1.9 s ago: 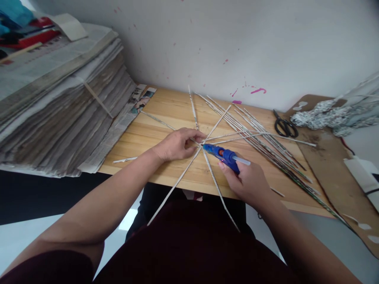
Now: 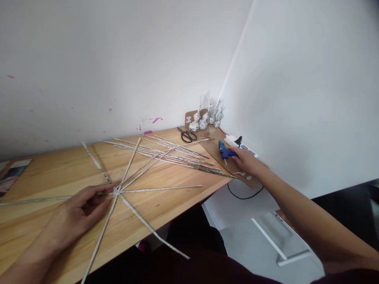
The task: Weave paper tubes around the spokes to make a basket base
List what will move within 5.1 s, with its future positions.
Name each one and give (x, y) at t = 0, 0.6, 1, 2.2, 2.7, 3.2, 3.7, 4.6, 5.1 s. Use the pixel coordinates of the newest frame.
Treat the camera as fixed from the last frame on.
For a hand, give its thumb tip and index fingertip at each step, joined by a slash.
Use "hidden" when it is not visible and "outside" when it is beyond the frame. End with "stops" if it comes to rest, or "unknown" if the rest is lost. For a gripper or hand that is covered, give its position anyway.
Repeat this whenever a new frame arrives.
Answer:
left hand: (112, 199)/(114, 189) (111, 201)/(114, 188) (109, 201)/(115, 187) (109, 191)/(116, 181) (106, 198)/(119, 180) (107, 199)/(120, 180) (110, 198)/(121, 183) (109, 199)/(118, 189) (110, 196)/(119, 192)
right hand: (233, 156)/(226, 149) (234, 158)/(227, 150) (213, 167)/(211, 168) (144, 179)/(138, 177) (143, 174)/(142, 175) (138, 173)/(141, 169) (139, 179)/(132, 181) (136, 189)/(122, 191) (133, 192)/(119, 195)

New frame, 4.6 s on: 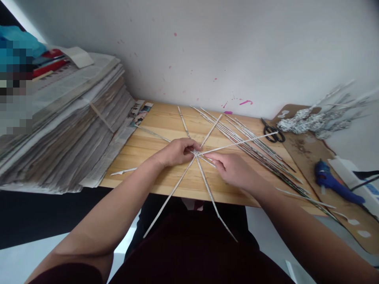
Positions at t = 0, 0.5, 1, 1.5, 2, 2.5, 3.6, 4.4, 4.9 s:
right hand: (215, 160)/(202, 155) (213, 161)/(200, 157) (210, 162)/(200, 158) (207, 163)/(200, 156) (211, 167)/(203, 168) (249, 152)/(248, 153) (264, 161)/(262, 165) (206, 169)/(201, 160) (214, 167)/(203, 155)

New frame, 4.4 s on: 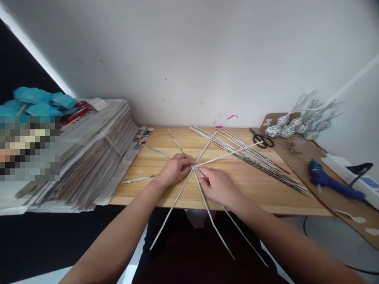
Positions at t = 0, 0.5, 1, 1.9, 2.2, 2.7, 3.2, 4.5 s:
left hand: (191, 167)/(196, 165) (191, 167)/(196, 166) (188, 165)/(198, 164) (198, 161)/(195, 164) (195, 163)/(197, 161) (187, 167)/(196, 164) (187, 168)/(195, 167) (191, 168)/(198, 165)
right hand: (202, 179)/(197, 172) (209, 177)/(199, 168) (204, 172)/(199, 171) (207, 177)/(198, 169) (206, 178)/(197, 170) (199, 179)/(197, 179) (197, 178)/(197, 183) (213, 164)/(211, 163)

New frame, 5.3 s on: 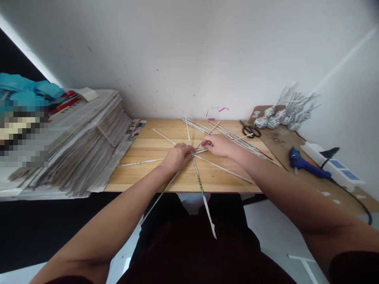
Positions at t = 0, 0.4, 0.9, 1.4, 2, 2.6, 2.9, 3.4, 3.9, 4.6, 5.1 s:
left hand: (190, 157)/(195, 152) (190, 157)/(195, 151) (191, 158)/(195, 152) (192, 153)/(195, 153) (189, 154)/(193, 154) (190, 154)/(194, 154) (190, 154)/(194, 154) (188, 155)/(195, 154) (190, 158)/(195, 153) (196, 156)/(192, 156) (198, 155)/(193, 154)
right hand: (205, 147)/(202, 148) (208, 150)/(205, 151) (204, 151)/(208, 152) (203, 152)/(200, 150) (201, 156)/(197, 158) (200, 169)/(203, 175) (201, 177)/(196, 176) (200, 181)/(194, 177) (193, 172)/(198, 183) (195, 165)/(197, 168) (205, 160)/(205, 162)

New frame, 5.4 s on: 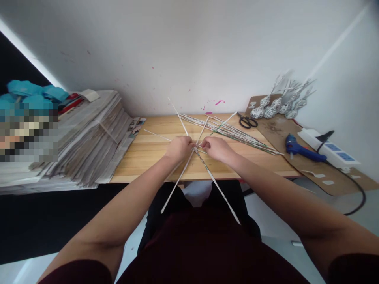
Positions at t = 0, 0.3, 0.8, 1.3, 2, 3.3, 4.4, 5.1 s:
left hand: (194, 144)/(192, 146) (194, 150)/(198, 148) (194, 150)/(197, 148) (195, 151)/(198, 150) (196, 151)/(198, 148) (188, 145)/(192, 143) (186, 152)/(193, 148) (187, 149)/(194, 144)
right hand: (204, 148)/(202, 148) (206, 147)/(202, 148) (204, 148)/(203, 148) (207, 149)/(203, 151) (205, 149)/(202, 154) (202, 142)/(192, 143) (201, 144)/(194, 144) (195, 143)/(194, 143)

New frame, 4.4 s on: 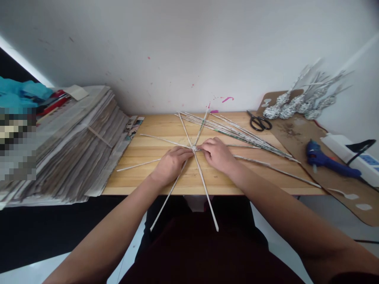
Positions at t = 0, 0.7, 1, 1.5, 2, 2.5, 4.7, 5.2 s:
right hand: (204, 150)/(197, 149) (198, 148)/(197, 148) (198, 148)/(197, 149) (197, 147)/(198, 148) (197, 148)/(198, 148) (197, 149)/(198, 147) (202, 147)/(199, 150) (201, 148)/(199, 150)

